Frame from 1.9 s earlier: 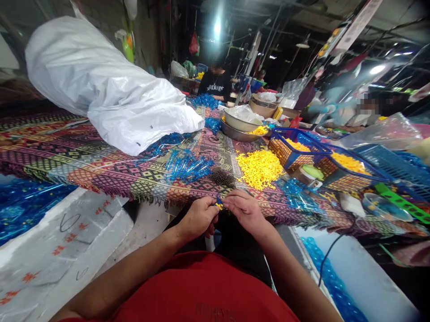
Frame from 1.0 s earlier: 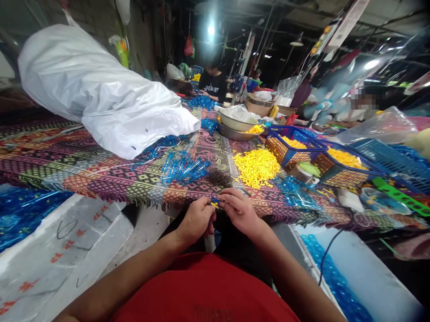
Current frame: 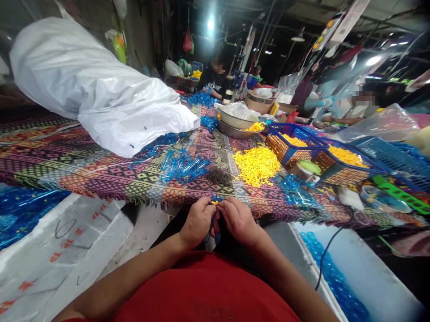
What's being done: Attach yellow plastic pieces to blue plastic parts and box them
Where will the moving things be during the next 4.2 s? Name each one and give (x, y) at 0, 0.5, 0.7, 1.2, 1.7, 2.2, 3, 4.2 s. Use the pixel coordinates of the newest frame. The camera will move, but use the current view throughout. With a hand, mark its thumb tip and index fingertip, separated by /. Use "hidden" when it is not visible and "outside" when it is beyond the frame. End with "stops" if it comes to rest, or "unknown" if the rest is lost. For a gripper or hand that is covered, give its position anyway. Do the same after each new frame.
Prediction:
bundle of blue plastic parts: (215, 205) (214, 204) (214, 201) (212, 205) (203, 198) (210, 204) (212, 206) (216, 209)
right hand: (222, 210)/(217, 210) (222, 205)/(214, 200) (220, 208)/(213, 203) (218, 207)/(214, 210) (207, 204)/(204, 205) (218, 205)/(211, 206) (217, 209)/(215, 212) (225, 206)/(218, 207)

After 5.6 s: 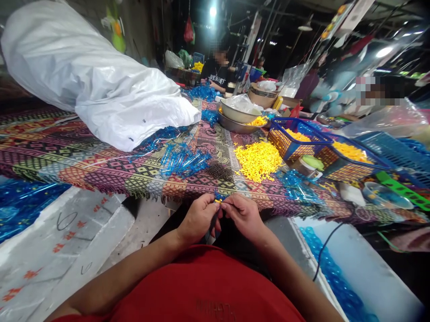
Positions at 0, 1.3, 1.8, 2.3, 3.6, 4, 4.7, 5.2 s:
bundle of blue plastic parts: (218, 203) (214, 204) (208, 197) (208, 204) (214, 219) (214, 217) (210, 209) (207, 218)
translucent blue plastic part: hidden hidden hidden hidden (258, 189) (262, 186) (231, 200) (225, 186)
left hand: (219, 205)/(221, 211) (217, 201)/(220, 208) (211, 201)/(211, 205) (213, 197)/(214, 203) (219, 204)/(220, 208) (218, 204)/(219, 203) (214, 203)/(215, 197) (214, 202)/(215, 208)
right hand: (224, 204)/(224, 212) (223, 204)/(217, 205) (212, 203)/(210, 207) (214, 201)/(209, 202) (262, 192)/(257, 187) (263, 191)/(259, 186) (231, 195)/(230, 188) (240, 185)/(238, 183)

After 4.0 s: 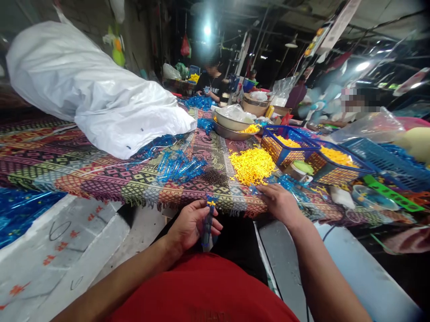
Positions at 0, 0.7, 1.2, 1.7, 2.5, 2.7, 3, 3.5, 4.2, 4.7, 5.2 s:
bundle of blue plastic parts: (208, 222) (205, 214) (202, 223) (207, 225) (206, 208) (208, 209) (204, 207) (199, 213) (208, 213) stops
translucent blue plastic part: (255, 191) (225, 204) (219, 191) (219, 191) (219, 191) (219, 191) (219, 191) (219, 190) (217, 213) hidden hidden
left hand: (212, 208)/(214, 208) (208, 208)/(209, 202) (208, 206)/(209, 213) (213, 210)/(214, 218) (208, 209)/(209, 215) (209, 212)/(210, 216) (206, 207)/(207, 214) (202, 205)/(205, 202) (214, 212)/(216, 199) (216, 213)/(219, 206) (213, 211)/(217, 211)
right hand: (256, 196)/(252, 190) (225, 199)/(224, 193) (234, 190)/(232, 188) (245, 191)/(245, 192) (217, 208)/(215, 210) (217, 209)/(217, 216) (224, 202)/(223, 205) (225, 194)/(225, 193) (219, 205)/(217, 195) (217, 206)/(217, 206) (214, 207)/(216, 205)

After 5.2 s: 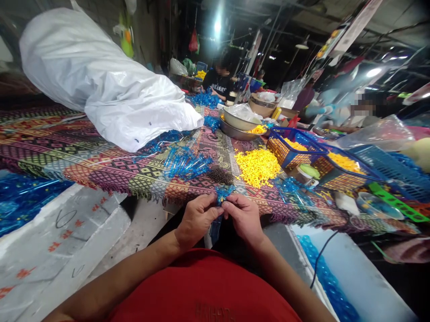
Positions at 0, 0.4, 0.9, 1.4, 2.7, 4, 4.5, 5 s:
bundle of blue plastic parts: (218, 212) (215, 211) (212, 214) (222, 207) (206, 199) (212, 207) (218, 208) (217, 209)
left hand: (223, 208)/(226, 208) (220, 206)/(225, 200) (214, 203)/(215, 190) (218, 213)/(220, 222) (215, 194)/(212, 191) (214, 221)/(214, 221) (211, 217)/(214, 213) (210, 217)/(214, 206)
right hand: (223, 204)/(225, 203) (220, 202)/(224, 203) (216, 204)/(219, 208) (226, 196)/(230, 198) (208, 212)/(209, 227) (217, 214)/(213, 187) (221, 216)/(216, 202) (222, 211)/(219, 201)

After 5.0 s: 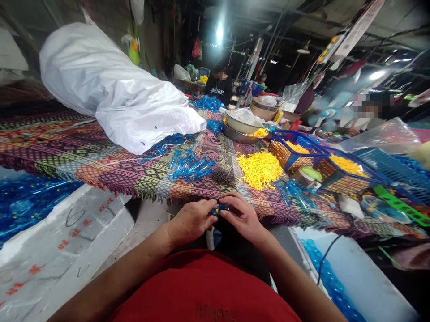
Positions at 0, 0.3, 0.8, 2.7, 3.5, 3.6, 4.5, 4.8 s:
bundle of blue plastic parts: (220, 208) (215, 201) (227, 212) hidden hidden hidden hidden hidden
bundle of blue plastic parts: hidden hidden hidden (178, 154) (205, 209) (205, 210) stops
left hand: (214, 216)/(217, 206) (215, 202)/(215, 191) (231, 221)/(229, 221) (181, 157)/(178, 150) (214, 205)/(212, 201) (214, 206)/(213, 199) (215, 209)/(213, 205) (217, 203)/(214, 202)
right hand: (225, 210)/(222, 201) (230, 205)/(227, 196) (229, 214)/(226, 211) (255, 184)/(253, 186) (240, 190)/(241, 191) (241, 190)/(238, 190) (245, 190)/(241, 190) (236, 190)/(234, 191)

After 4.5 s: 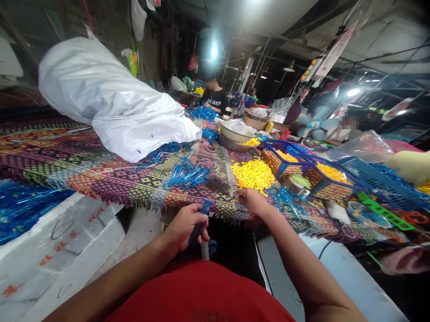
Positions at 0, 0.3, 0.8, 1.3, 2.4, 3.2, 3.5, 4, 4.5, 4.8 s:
bundle of blue plastic parts: (200, 222) (202, 220) (209, 208) (206, 205) (190, 206) (197, 201) (200, 203) stops
left hand: (209, 218)/(207, 214) (212, 212)/(209, 211) (214, 217)/(214, 213) (210, 209)/(210, 215) (195, 201)/(194, 209) (199, 205)/(198, 212) (200, 207)/(200, 215) stops
right hand: (239, 198)/(235, 199) (230, 199)/(228, 200) (216, 209)/(210, 211) (215, 210)/(205, 207) (207, 191)/(208, 194) (210, 200)/(207, 197) (207, 204)/(204, 204) (208, 205)/(205, 207) stops

